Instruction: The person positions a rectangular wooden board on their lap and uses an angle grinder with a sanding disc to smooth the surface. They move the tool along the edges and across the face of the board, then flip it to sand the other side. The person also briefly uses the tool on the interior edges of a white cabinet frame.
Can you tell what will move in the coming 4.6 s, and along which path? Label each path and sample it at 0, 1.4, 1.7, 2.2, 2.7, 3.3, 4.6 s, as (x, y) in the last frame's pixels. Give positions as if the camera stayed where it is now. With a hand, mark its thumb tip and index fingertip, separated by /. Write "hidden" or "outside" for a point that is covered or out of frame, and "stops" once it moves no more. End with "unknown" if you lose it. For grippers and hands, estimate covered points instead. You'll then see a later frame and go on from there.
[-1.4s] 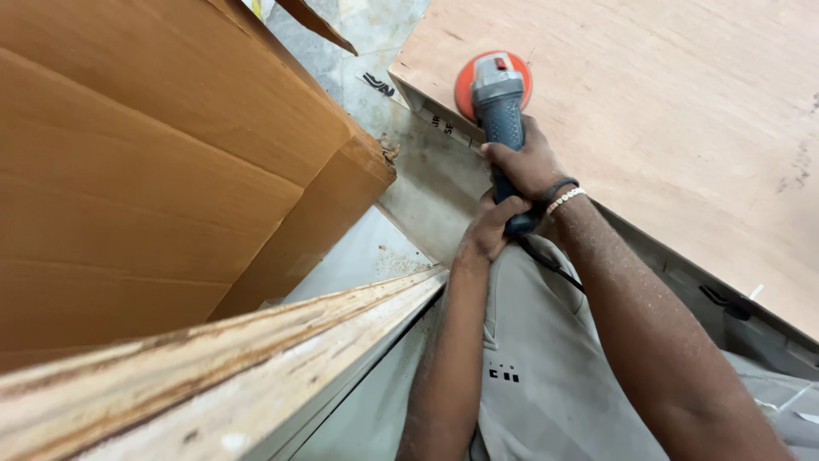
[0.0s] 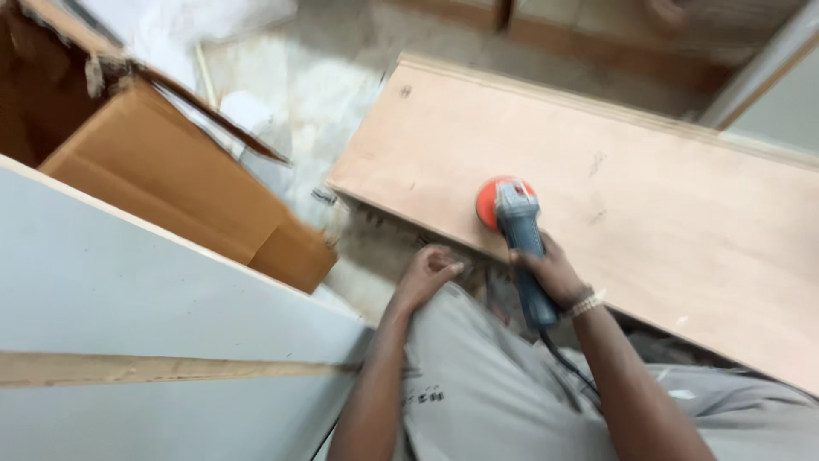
angle grinder with orange sanding disc: (520, 233) (764, 236) (748, 295) (685, 312) (517, 241) (377, 207) (409, 227)
left hand: (458, 270)/(450, 253) (359, 359)/(348, 337) (398, 380)/(372, 353) (578, 414)/(557, 363) (560, 329)/(529, 286) (422, 253)/(411, 240) (462, 271)/(455, 265)
right hand: (514, 255)/(518, 237) (734, 273)/(741, 243) (734, 332)/(714, 299) (677, 345)/(665, 316) (510, 276)/(519, 246) (373, 234)/(383, 208) (408, 249)/(414, 235)

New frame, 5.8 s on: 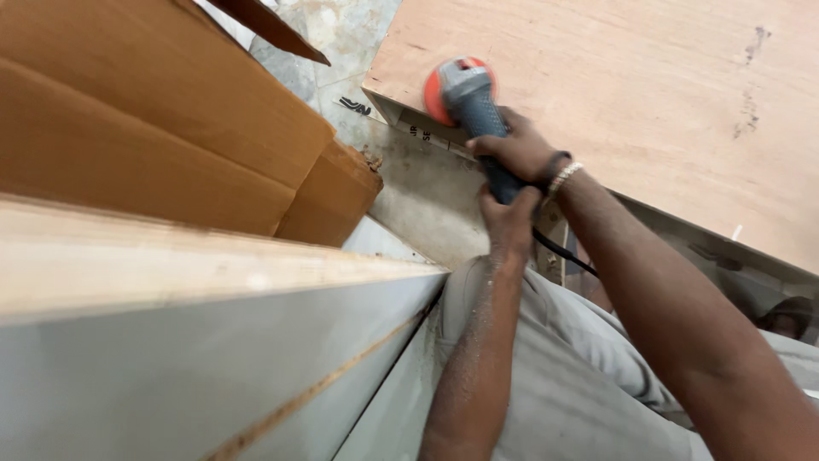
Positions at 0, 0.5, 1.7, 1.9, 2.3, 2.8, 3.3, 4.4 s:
angle grinder with orange sanding disc: (479, 118) (428, 140) (529, 168) (553, 173) (608, 178) (488, 157) (512, 173) (553, 186)
left hand: (537, 191)/(503, 182) (495, 184)/(472, 177) (593, 234)/(577, 223) (613, 247)/(595, 232) (644, 267)/(620, 240) (556, 218)/(527, 203) (580, 234)/(547, 221) (617, 259)/(579, 234)
right hand: (473, 147)/(483, 119) (432, 169)/(432, 141) (525, 200)/(534, 167) (546, 204)/(560, 168) (593, 205)/(607, 181) (489, 188)/(493, 159) (512, 207)/(517, 171) (547, 221)/(559, 186)

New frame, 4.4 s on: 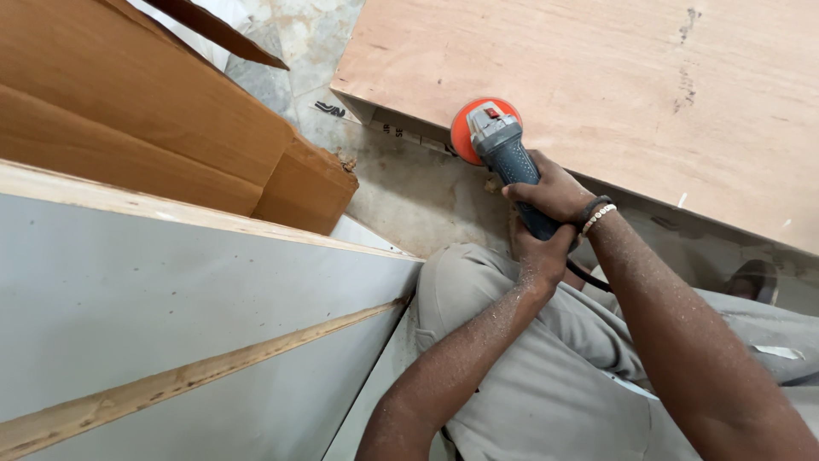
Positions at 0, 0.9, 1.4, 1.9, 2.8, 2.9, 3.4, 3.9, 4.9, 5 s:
angle grinder with orange sanding disc: (509, 160) (556, 156) (593, 165) (569, 179) (657, 189) (623, 179) (586, 193) (620, 212) outside outside
left hand: (574, 223)/(539, 204) (605, 241)/(579, 219) (632, 262)/(598, 230) (626, 262)/(592, 237) (672, 294)/(647, 270) (660, 282)/(630, 253) (647, 284)/(603, 250) (661, 308)/(629, 274) (562, 175)/(561, 184) (521, 147)/(516, 158)
right hand: (507, 193)/(518, 160) (547, 190)/(562, 164) (576, 191)/(584, 177) (559, 203)/(564, 190) (632, 210)/(639, 202) (603, 206)/(614, 193) (577, 220)/(587, 206) (604, 235)/(620, 223) (803, 275)/(781, 253) outside/(790, 251)

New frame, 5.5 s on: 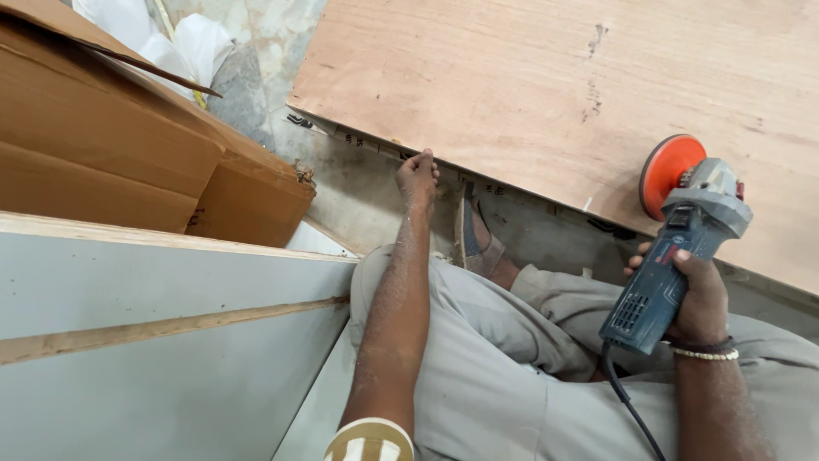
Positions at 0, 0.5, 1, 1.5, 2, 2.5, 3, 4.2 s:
angle grinder with orange sanding disc: (691, 233) (700, 223) (702, 226) (699, 228) (635, 229) (551, 220) (586, 231) (639, 261)
left hand: (428, 149)/(432, 158) (436, 148)/(439, 159) (437, 151)/(444, 159) (493, 169)/(486, 179) (629, 337)/(626, 314) (602, 316)/(603, 302) (615, 342)/(620, 330) (629, 364)/(631, 348)
right hand: (682, 256)/(662, 234) (691, 254)/(675, 231) (691, 255)/(677, 229) (687, 257)/(672, 230) (619, 253)/(618, 236) (540, 249)/(555, 230) (565, 260)/(583, 247) (615, 278)/(622, 271)

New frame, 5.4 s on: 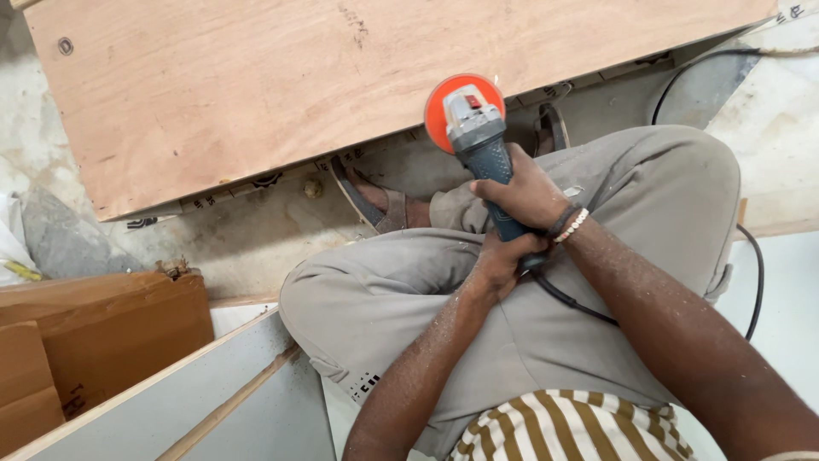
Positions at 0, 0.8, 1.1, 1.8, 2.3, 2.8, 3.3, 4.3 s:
angle grinder with orange sanding disc: (485, 154) (531, 136) (554, 127) (457, 148) (505, 147) (587, 115) (669, 48) (637, 62)
left hand: (542, 243)/(545, 226) (572, 232)/(574, 219) (583, 224)/(586, 215) (523, 233)/(528, 217) (551, 242)/(552, 227) (598, 222)/(593, 210) (762, 162)/(709, 129) (717, 159)/(697, 151)
right hand: (475, 186)/(497, 163) (515, 167)/(530, 146) (538, 153)/(552, 141) (454, 183)/(474, 150) (493, 179)/(515, 156) (566, 140)/(574, 124) (644, 107)/(679, 59) (658, 105)/(659, 47)

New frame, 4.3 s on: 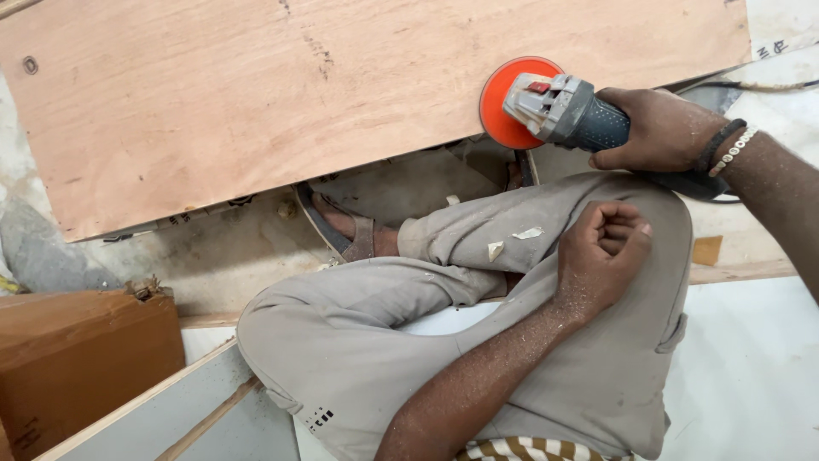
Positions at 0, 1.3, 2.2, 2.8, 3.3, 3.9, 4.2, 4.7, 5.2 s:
angle grinder with orange sanding disc: (578, 118) (618, 118) (573, 131) (638, 97) (581, 124) (598, 127) (638, 111) (697, 88) (600, 116)
left hand: (646, 231)/(631, 216) (637, 225)/(627, 214) (632, 231)/(623, 219) (629, 229)/(620, 217) (628, 225)/(619, 217) (628, 226)/(621, 215) (628, 223)/(622, 215) (650, 220)/(637, 207) (667, 237)/(662, 223)
right hand: (597, 164)/(601, 102) (629, 164)/(635, 111) (591, 173)/(586, 110) (641, 147)/(663, 100) (601, 170)/(605, 113) (612, 169)/(614, 109) (635, 160)/(651, 109) (675, 134)/(701, 101) (613, 164)/(615, 110)

